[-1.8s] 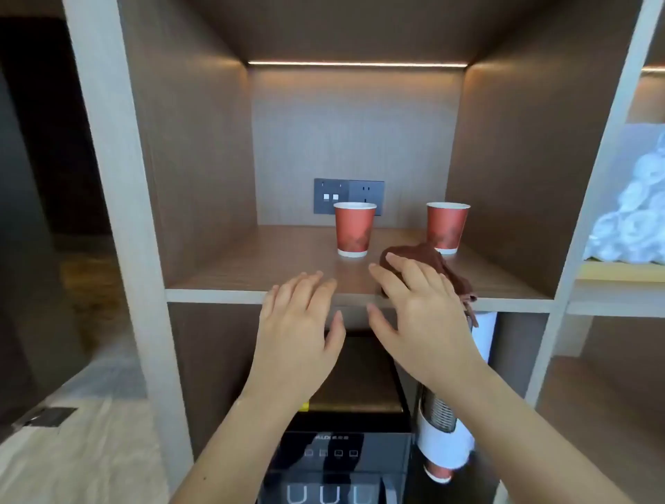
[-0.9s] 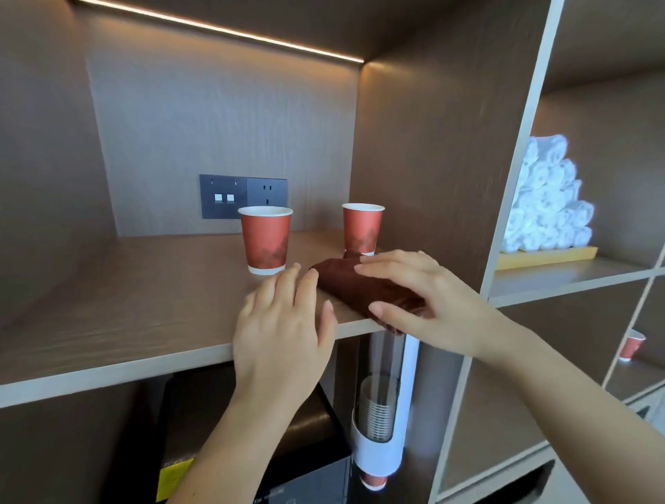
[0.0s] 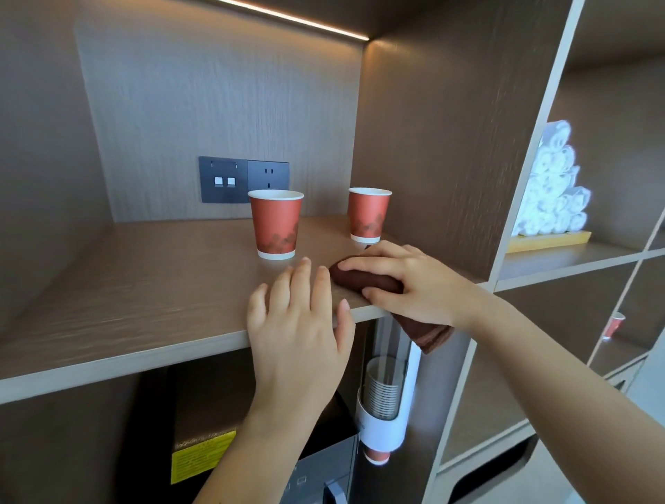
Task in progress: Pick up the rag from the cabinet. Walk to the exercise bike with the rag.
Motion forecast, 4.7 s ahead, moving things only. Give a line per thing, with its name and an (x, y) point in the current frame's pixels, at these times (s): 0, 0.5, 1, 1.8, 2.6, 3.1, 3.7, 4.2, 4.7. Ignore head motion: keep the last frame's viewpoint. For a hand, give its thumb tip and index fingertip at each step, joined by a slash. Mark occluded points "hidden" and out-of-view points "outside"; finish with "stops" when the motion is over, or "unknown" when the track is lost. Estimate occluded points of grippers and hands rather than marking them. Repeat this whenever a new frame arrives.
brown rag: (390, 289) (431, 352) outside hidden hidden hidden hidden hidden hidden
left hand: (338, 298)/(315, 280) (356, 366)/(362, 334) outside/(482, 482) unknown
right hand: (362, 288)/(335, 261) (401, 328)/(383, 290) outside/(528, 481) unknown

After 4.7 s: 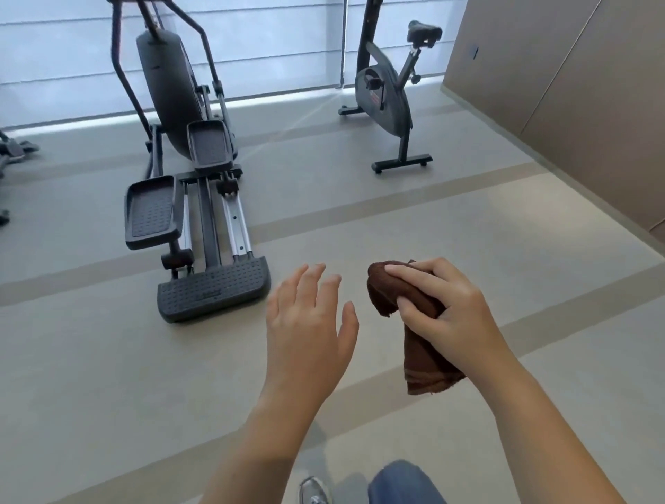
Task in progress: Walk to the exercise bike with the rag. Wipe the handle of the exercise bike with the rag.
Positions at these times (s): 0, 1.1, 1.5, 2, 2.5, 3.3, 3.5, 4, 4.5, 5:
brown rag: (419, 310) (422, 69) (369, 25) (340, 3) outside outside outside outside outside outside
left hand: (344, 301)/(332, 281) (388, 73)/(386, 70) (347, 21)/(344, 23) (326, 1)/(324, 1) outside outside outside outside outside outside
right hand: (398, 299)/(382, 267) (415, 67)/(412, 56) (363, 24)/(359, 10) (335, 2)/outside outside outside outside outside outside outside

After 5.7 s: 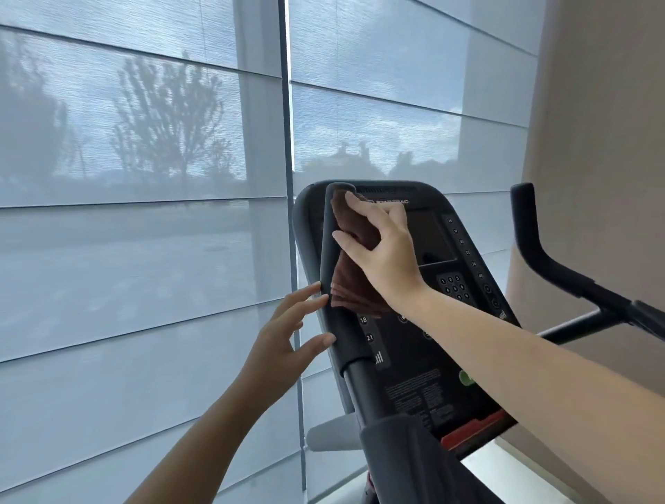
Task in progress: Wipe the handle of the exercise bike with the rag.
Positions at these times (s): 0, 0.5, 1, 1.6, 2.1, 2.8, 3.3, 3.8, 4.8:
brown rag: (355, 255) (370, 264) (374, 366) (346, 296) (325, 328) (306, 310) (321, 263) (300, 271) (315, 425)
left hand: (332, 333)/(333, 294) (334, 334)/(330, 295) (329, 349)/(328, 296) (330, 333)/(330, 297) (327, 324)/(328, 294) (328, 283)/(337, 276) (327, 284)/(336, 277) (326, 288)/(337, 280) (312, 293)/(329, 286)
right hand: (336, 236)/(343, 199) (355, 235)/(360, 200) (346, 344)/(328, 308) (330, 270)/(323, 235) (319, 319)/(315, 288) (313, 304)/(317, 271) (324, 249)/(325, 227) (305, 248)/(309, 220) (331, 411)/(332, 376)

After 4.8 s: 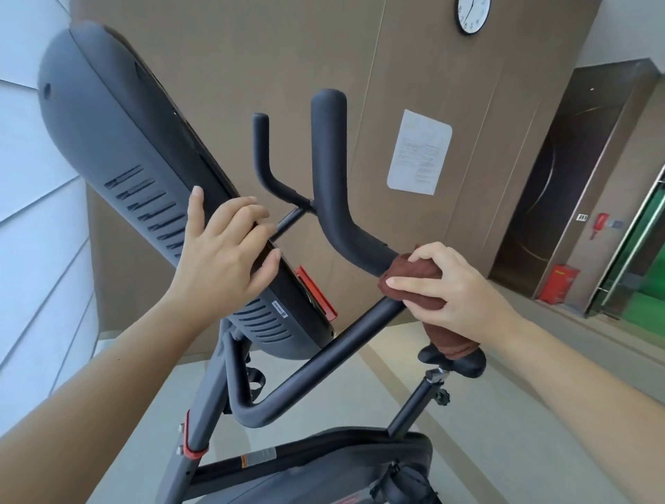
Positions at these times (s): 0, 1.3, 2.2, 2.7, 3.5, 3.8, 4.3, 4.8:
brown rag: (428, 301) (497, 304) (489, 290) (493, 294) (474, 283) (478, 279) (493, 273) (486, 291)
left hand: (272, 239)/(262, 227) (424, 268)/(412, 263) (433, 275)/(411, 270) (435, 274)/(413, 270) (446, 272)/(421, 270) (446, 274)/(414, 271) (442, 274)/(414, 269) (438, 275)/(418, 269)
right hand: (406, 298)/(389, 281) (473, 286)/(467, 273) (460, 276)/(458, 257) (465, 290)/(463, 274) (446, 278)/(445, 264) (454, 285)/(448, 267) (479, 261)/(479, 239) (459, 288)/(450, 262)

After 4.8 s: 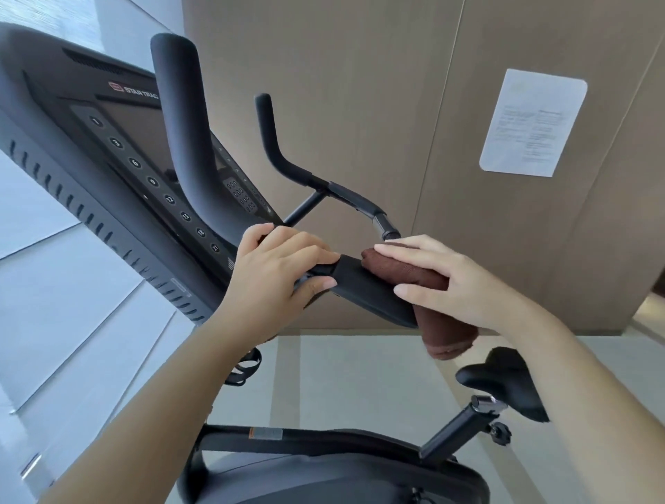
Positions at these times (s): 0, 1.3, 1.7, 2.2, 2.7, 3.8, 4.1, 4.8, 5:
brown rag: (428, 296) (363, 271) (379, 282) (413, 303) (434, 303) (416, 244) (414, 265) (414, 266) (450, 274)
left hand: (340, 266)/(334, 257) (330, 252)/(331, 254) (330, 261)/(330, 252) (342, 272)/(329, 254) (372, 294)/(325, 262) (396, 307)/(333, 262) (398, 312)/(344, 261) (441, 320)/(378, 286) (447, 320)/(390, 293)
right hand: (391, 288)/(371, 250) (355, 256)/(364, 235) (376, 274)/(375, 249) (417, 294)/(417, 266) (428, 295)/(418, 271) (396, 240)/(379, 218) (387, 282)/(365, 250) (399, 278)/(382, 257) (438, 288)/(427, 279)

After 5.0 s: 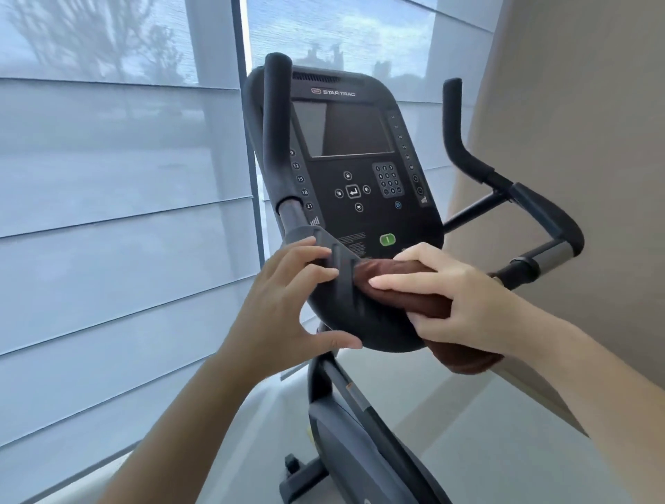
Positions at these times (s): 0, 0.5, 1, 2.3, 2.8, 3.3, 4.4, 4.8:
brown rag: (431, 307) (404, 300) (453, 322) (479, 286) (480, 284) (492, 282) (484, 298) (490, 300)
left hand: (362, 338)/(333, 277) (388, 347)/(351, 291) (387, 345)/(352, 293) (436, 327)/(411, 310) (436, 328)/(410, 309) (436, 328)/(410, 309) (426, 323)/(409, 309) (426, 324)/(408, 311)
right hand: (406, 313)/(368, 283) (375, 285)/(356, 250) (435, 315)/(419, 277) (464, 268)/(455, 261) (464, 267)/(456, 263) (484, 268)/(472, 255) (468, 308)/(476, 286) (471, 311)/(481, 290)

